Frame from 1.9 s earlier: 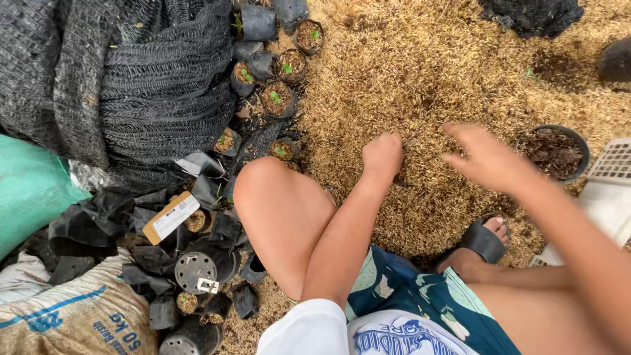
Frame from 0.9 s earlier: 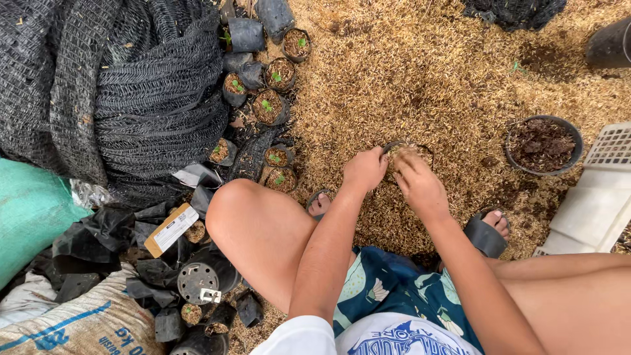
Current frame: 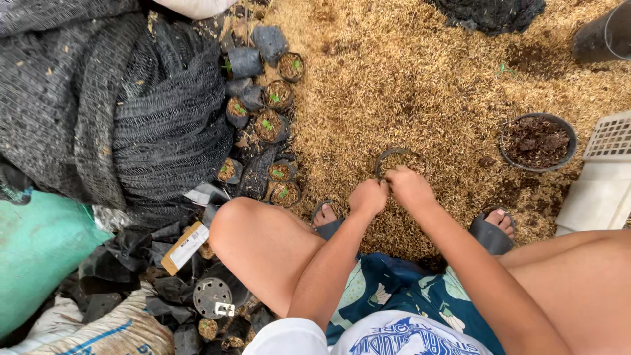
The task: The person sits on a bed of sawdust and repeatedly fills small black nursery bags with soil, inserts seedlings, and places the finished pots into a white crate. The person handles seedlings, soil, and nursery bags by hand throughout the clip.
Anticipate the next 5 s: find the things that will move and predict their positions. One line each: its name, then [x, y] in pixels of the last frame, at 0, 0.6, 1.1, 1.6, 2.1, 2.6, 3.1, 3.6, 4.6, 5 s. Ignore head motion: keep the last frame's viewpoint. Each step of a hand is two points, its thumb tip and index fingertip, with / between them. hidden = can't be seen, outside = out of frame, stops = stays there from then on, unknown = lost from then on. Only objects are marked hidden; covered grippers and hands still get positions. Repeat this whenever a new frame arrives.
black nursery bag of rice husks: [399, 168] [433, 154] [435, 154] [405, 166] [395, 169] [409, 167] [391, 160] [384, 156] [401, 166] [404, 171]
left hand: [385, 179]/[379, 191] [427, 131]/[429, 120] [412, 139]/[411, 132] [384, 155]/[372, 167] [393, 157]/[383, 144] [402, 149]/[404, 146] [384, 143]/[378, 138] [373, 149]/[364, 148] [385, 159]/[375, 167] [369, 168]/[356, 152]
right hand: [395, 183]/[392, 178] [411, 181]/[429, 145] [450, 144]/[453, 131] [395, 165]/[395, 159] [403, 201]/[409, 183] [420, 175]/[420, 169] [406, 159]/[400, 144] [386, 161]/[386, 146] [401, 174]/[399, 168] [439, 180]/[460, 176]

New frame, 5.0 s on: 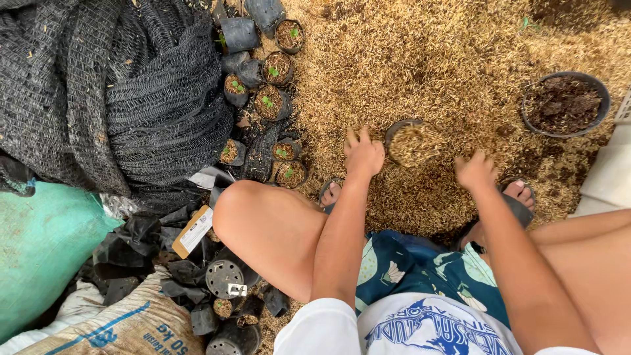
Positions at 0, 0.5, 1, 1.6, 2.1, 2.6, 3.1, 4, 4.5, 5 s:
left hand: [378, 142]/[364, 126] [380, 145]/[367, 132] [405, 134]/[404, 109] [390, 129]/[375, 132] [387, 155]/[374, 156] [355, 47]/[331, 40] [386, 133]/[367, 139] [395, 127]/[387, 133] [395, 126]/[388, 136] [397, 143]/[397, 149]
right hand: [453, 150]/[475, 145] [453, 134]/[448, 142] [441, 110]/[451, 99] [447, 140]/[447, 127] [404, 153]/[406, 135] [425, 137]/[433, 115] [411, 154]/[422, 143] [397, 160]/[405, 124] [427, 139]/[424, 131] [401, 145]/[405, 121]

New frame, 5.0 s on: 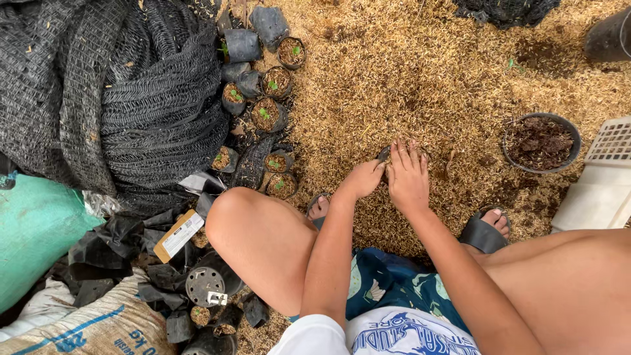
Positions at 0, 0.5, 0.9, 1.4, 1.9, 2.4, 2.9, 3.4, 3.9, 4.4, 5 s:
left hand: [386, 162]/[385, 168] [392, 141]/[366, 136] [401, 148]/[385, 134] [399, 136]/[386, 128] [397, 138]/[385, 129] [396, 139]/[386, 129] [396, 140]/[384, 131] [391, 149]/[386, 131] [394, 152]/[378, 132] [393, 162]/[387, 137] [238, 125]/[235, 111]
right hand: [389, 165]/[395, 143] [404, 136]/[405, 116] [428, 149]/[427, 138] [416, 166]/[407, 158] [426, 166]/[410, 155] [414, 169]/[406, 161] [425, 167]/[409, 161] [410, 169]/[404, 165] [437, 157]/[415, 151] [416, 173]/[402, 168] [446, 159]/[431, 156]

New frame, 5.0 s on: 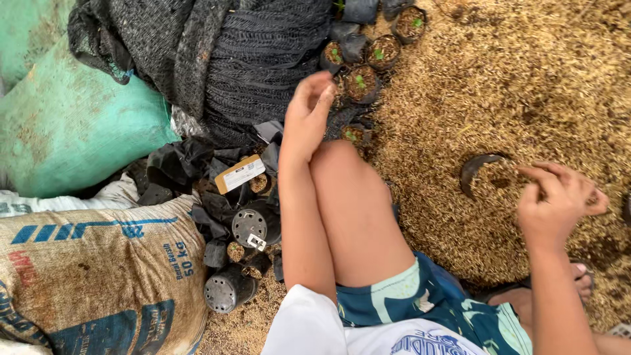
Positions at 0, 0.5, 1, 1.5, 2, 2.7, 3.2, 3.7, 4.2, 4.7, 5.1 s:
small black plastic seedling bag: [362, 85] [368, 94] [446, 79] [526, 126] [496, 94] [540, 104] [542, 114] [538, 40] [485, 68] [457, 48] [243, 133]
small green seedling: [360, 82] [368, 93] [458, 74] [563, 107] [528, 96] hidden hidden [546, 110] [508, 116] [501, 113] [495, 122]
left hand: [338, 86]/[338, 72] [354, 88]/[352, 95] [417, 62]/[409, 61] [485, 103]/[505, 109] [484, 73]/[483, 75] [533, 140]/[562, 67] [545, 95]/[546, 83] [533, 8]/outside [479, 27]/[471, 16] [436, 11]/[432, 19] [223, 127]/[220, 130]
right hand: [541, 192]/[523, 182] [596, 237]/[580, 224] [463, 178]/[522, 131] [483, 145]/[509, 131] [495, 113]/[536, 81] [575, 110]/[534, 90] [581, 114]/[526, 96] [545, 100]/[525, 98] [493, 131]/[541, 113] [502, 126]/[521, 113] [485, 138]/[512, 118]

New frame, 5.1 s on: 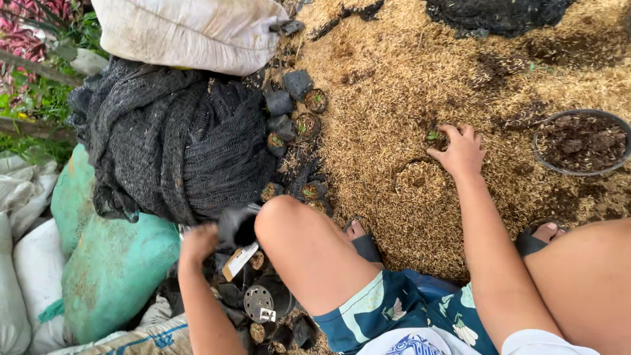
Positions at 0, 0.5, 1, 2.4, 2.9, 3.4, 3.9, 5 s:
small green seedling: [434, 136] [471, 124] [487, 107] [456, 135] [466, 155] [451, 158] [500, 137] [439, 170]
left hand: [220, 228]/[219, 231] [233, 228]/[224, 229] [435, 137]/[433, 111] [432, 145]/[435, 134] [441, 175]/[438, 155] [430, 145]/[424, 137] [461, 194]/[443, 180] [431, 191]/[439, 174]
right hand: [430, 152]/[442, 128] [457, 126]/[469, 110] [490, 114]/[495, 102] [468, 143]/[467, 136] [477, 159]/[475, 154] [462, 162]/[460, 157] [507, 139]/[504, 135] [452, 175]/[457, 170]

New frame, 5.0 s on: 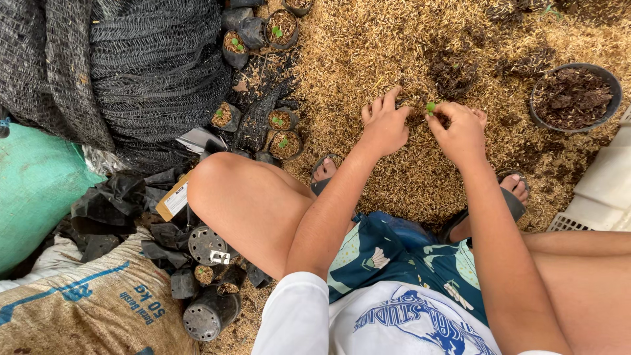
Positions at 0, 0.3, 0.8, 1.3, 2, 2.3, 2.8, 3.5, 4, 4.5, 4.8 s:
small green seedling: [430, 107] [426, 112] [434, 107] [433, 109] [423, 116] [421, 118] [421, 118] [418, 124] stops
left hand: [401, 132]/[411, 115] [402, 125]/[405, 115] [408, 128]/[408, 125] [405, 123]/[406, 119] [404, 114]/[401, 114] [403, 126]/[400, 125] [406, 121]/[405, 116] [408, 122]/[397, 121] [397, 131]/[386, 131] [392, 131]/[382, 132] [398, 128]/[386, 127]
right hand: [427, 117]/[431, 112] [427, 121]/[429, 116] [434, 117]/[434, 112] [431, 119]/[435, 114] [426, 127]/[425, 121] [425, 127]/[427, 123] [425, 127]/[422, 120] [498, 130]/[512, 116] [554, 108]/[563, 91] [542, 102]/[552, 95] [571, 97]/[557, 95]

